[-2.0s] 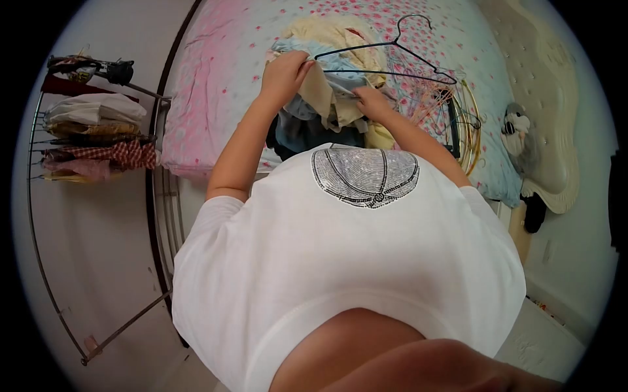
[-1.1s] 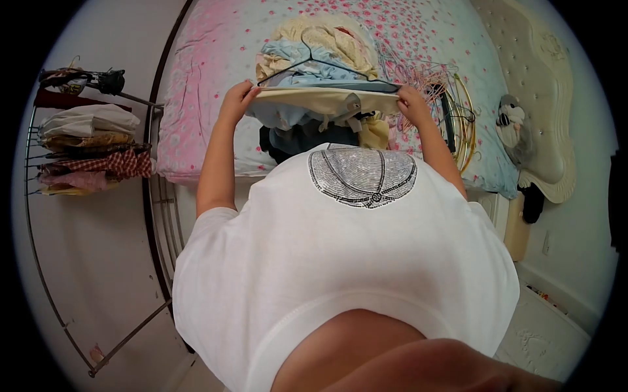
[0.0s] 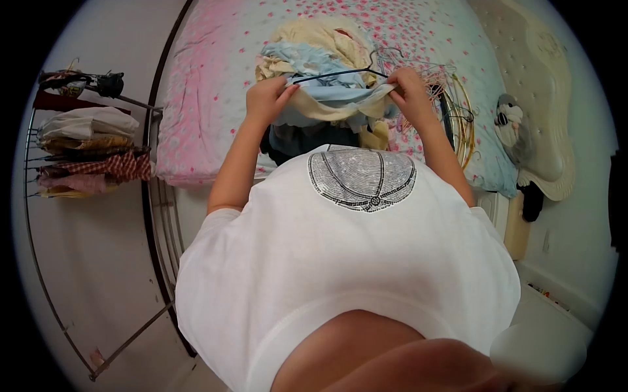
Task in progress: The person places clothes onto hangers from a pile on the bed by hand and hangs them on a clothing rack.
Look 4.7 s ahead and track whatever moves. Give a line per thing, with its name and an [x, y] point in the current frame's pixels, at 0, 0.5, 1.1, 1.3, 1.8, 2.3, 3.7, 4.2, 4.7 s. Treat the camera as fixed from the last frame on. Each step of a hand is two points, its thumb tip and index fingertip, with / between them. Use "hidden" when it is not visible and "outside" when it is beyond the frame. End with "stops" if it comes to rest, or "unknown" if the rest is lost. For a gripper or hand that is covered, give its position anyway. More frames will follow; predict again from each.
light blue top with cream collar: [336, 108] [332, 114] [329, 117] [326, 113] [323, 113] [320, 89] [340, 109] [337, 114] [337, 114]
dark blue wire hanger: [361, 76] [347, 78] [352, 75] [356, 79] [354, 71] [416, 75] [339, 65] [350, 85] [341, 78]
left hand: [298, 87]/[281, 92] [283, 87]/[272, 89] [274, 71]/[271, 69] [248, 65]/[248, 65] [278, 60]/[278, 51] [241, 72]/[249, 60] [285, 70]/[280, 68] [295, 85]/[288, 83] [287, 87]/[285, 84]
right hand: [393, 90]/[391, 77] [396, 96]/[394, 92] [399, 99]/[399, 98] [404, 103]/[405, 100] [391, 98]/[390, 96] [431, 101]/[431, 103] [432, 98]/[428, 95] [399, 104]/[398, 101] [409, 95]/[415, 94]

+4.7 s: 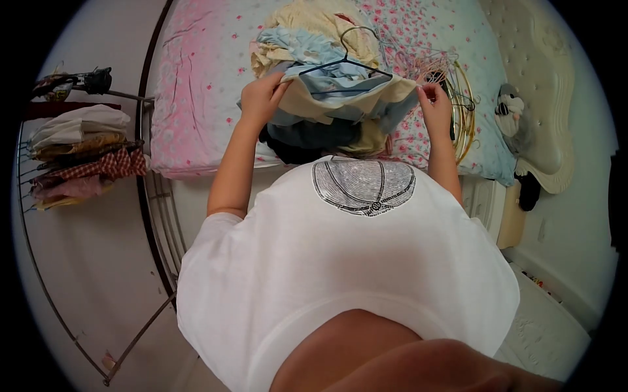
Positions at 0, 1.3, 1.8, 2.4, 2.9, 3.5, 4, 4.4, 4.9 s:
light blue top with cream collar: [341, 110] [343, 113] [350, 104] [345, 100] [347, 102] [346, 94] [356, 95] [366, 97] [296, 126]
dark blue wire hanger: [345, 72] [339, 73] [349, 64] [374, 56] [367, 56] [385, 45] [381, 48] [368, 56] [276, 92]
left hand: [288, 82]/[285, 78] [283, 86]/[279, 83] [293, 75]/[289, 70] [276, 68]/[276, 65] [283, 67]/[282, 66] [263, 58]/[261, 51] [287, 61]/[282, 62] [290, 80]/[287, 79] [232, 149]/[230, 145]
right hand: [416, 90]/[422, 89] [403, 87]/[403, 83] [409, 67]/[407, 63] [419, 74]/[421, 77] [416, 71]/[419, 75] [428, 69]/[427, 71] [430, 72]/[430, 72] [419, 70]/[417, 67] [334, 71]/[335, 66]

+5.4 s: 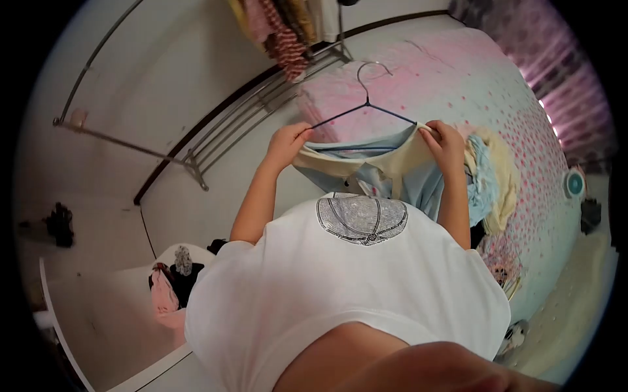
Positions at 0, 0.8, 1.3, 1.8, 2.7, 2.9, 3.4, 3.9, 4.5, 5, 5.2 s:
light blue top with cream collar: [373, 172] [277, 100] [293, 60] [270, 58] [224, 51] [226, 41] [229, 48] [229, 36] [224, 31] [234, 12] [233, 11]
dark blue wire hanger: [367, 122] [245, 55] [265, 17] [224, 28] [188, 28] [190, 26] [200, 7] [192, 1] outside outside outside
left hand: [311, 132]/[310, 131] [207, 83]/[203, 79] [233, 41]/[233, 44] [209, 54]/[211, 55] [183, 52]/[188, 52] [192, 44]/[195, 42] [210, 17]/[211, 15] [211, 7]/[209, 5] outside outside outside
right hand: [422, 131]/[429, 127] [291, 34]/[302, 32] outside [277, 22]/[279, 11] [191, 58]/[189, 54] [194, 53]/[197, 42] [203, 23]/[208, 17] [210, 12]/[204, 1] [207, 2]/outside outside outside

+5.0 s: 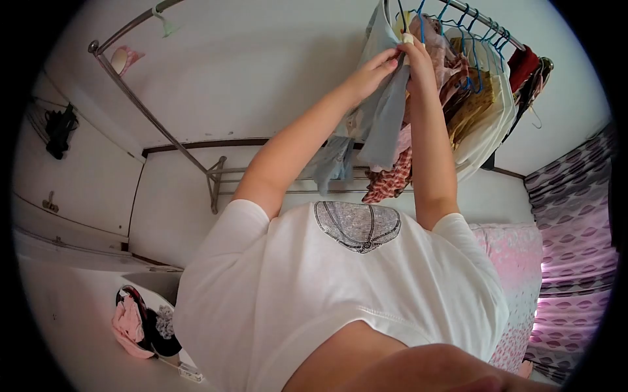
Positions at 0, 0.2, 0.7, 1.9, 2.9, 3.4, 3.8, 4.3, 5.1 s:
light blue top with cream collar: [378, 118] [378, 109] [380, 110] [378, 89] [371, 122] stops
dark blue wire hanger: [401, 16] [400, 9] [401, 17] [404, 33] hidden hidden hidden hidden hidden
left hand: [396, 58]/[400, 52] [395, 52]/[404, 47] [396, 47]/[400, 41] [397, 90]/[394, 77] [388, 190]/[390, 183] [412, 279]/[421, 260] [410, 332]/[418, 316] unknown
right hand: [402, 43]/[397, 37] [402, 31]/[397, 32] [403, 43]/[397, 43] [396, 83]/[395, 75] [387, 185]/[390, 181] [414, 288]/[416, 288] [406, 357]/[406, 360] [396, 383]/[397, 389] outside

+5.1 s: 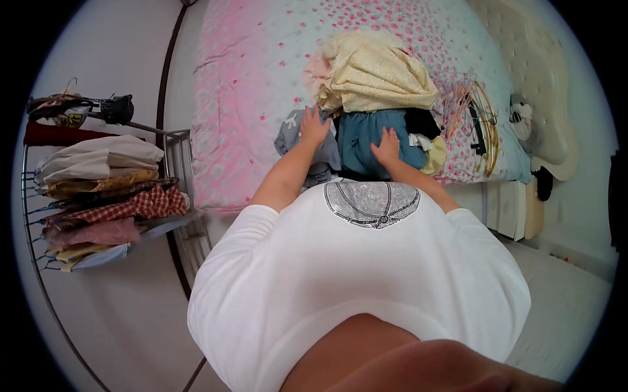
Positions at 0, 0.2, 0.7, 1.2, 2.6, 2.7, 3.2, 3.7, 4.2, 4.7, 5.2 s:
pale yellow patterned garment: [377, 74] [377, 74] [369, 72] [373, 71] [357, 77] [353, 86] [366, 105] [363, 99] [369, 117] [366, 115] [371, 121]
left hand: [330, 121]/[315, 105] [342, 110]/[324, 96] [346, 102]/[327, 94] [370, 99]/[354, 75] [328, 71]/[326, 63] [323, 73]/[320, 66] [392, 83]/[383, 57] [365, 73]/[363, 74] [395, 106]/[392, 92] [377, 98]/[377, 94] [399, 109]/[396, 93]
right hand: [371, 145]/[386, 127] [386, 127]/[399, 108] [418, 99]/[419, 74] [417, 82]/[416, 77] [418, 81]/[420, 74] [414, 100]/[414, 89] [399, 84]/[393, 73] [409, 101]/[410, 92] [393, 101]/[393, 86] [401, 112]/[396, 102] [399, 106]/[398, 98]

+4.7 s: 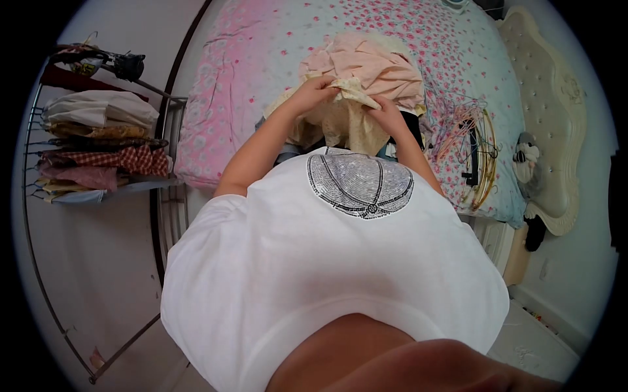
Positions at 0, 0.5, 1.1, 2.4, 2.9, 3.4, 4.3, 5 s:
pale yellow patterned garment: [339, 113] [340, 121] [335, 116] [361, 129] [367, 126] [363, 122] [405, 132] [405, 119]
left hand: [338, 92]/[342, 89] [357, 105]/[358, 89] [333, 79]/[332, 84] [339, 106]/[332, 105] [352, 120]/[346, 116] [350, 109]/[348, 104] [419, 120]/[415, 116] [403, 119]/[399, 119]
right hand: [367, 112]/[364, 101] [361, 104]/[362, 95] [359, 135]/[360, 119] [417, 138]/[421, 137] [424, 144]/[428, 133] [428, 139]/[432, 132] [456, 161]/[456, 159] [459, 156]/[455, 159]

